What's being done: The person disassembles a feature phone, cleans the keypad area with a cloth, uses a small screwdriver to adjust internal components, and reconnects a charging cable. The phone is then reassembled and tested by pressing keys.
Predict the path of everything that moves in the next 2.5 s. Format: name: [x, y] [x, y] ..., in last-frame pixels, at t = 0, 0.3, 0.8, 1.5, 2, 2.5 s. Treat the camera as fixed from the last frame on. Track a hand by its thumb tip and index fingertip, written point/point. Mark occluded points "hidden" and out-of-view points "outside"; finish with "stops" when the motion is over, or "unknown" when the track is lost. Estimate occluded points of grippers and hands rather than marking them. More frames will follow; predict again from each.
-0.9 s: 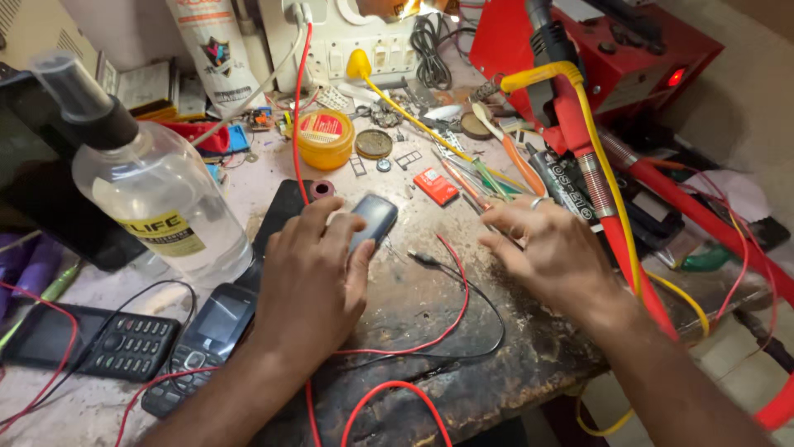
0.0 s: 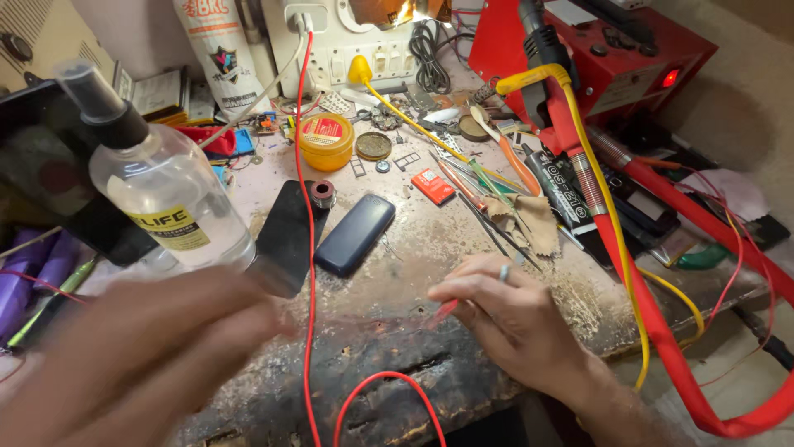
red charging cable: [387, 374] [387, 374] [465, 386] [412, 362] [439, 370] [448, 354]
thin red and black wire leads: [347, 323] [51, 361] [51, 361] [51, 361] [51, 361] hidden
left hand: [244, 316]/[252, 312] [152, 382]/[152, 357] [277, 437]/[298, 364] [255, 418]/[264, 384] [383, 333]/[373, 302] [377, 259]/[371, 249]
right hand: [453, 301]/[442, 287] [422, 352]/[414, 327] [436, 270]/[426, 263] [493, 236]/[498, 204] [439, 233]/[450, 227] [413, 242]/[419, 231]

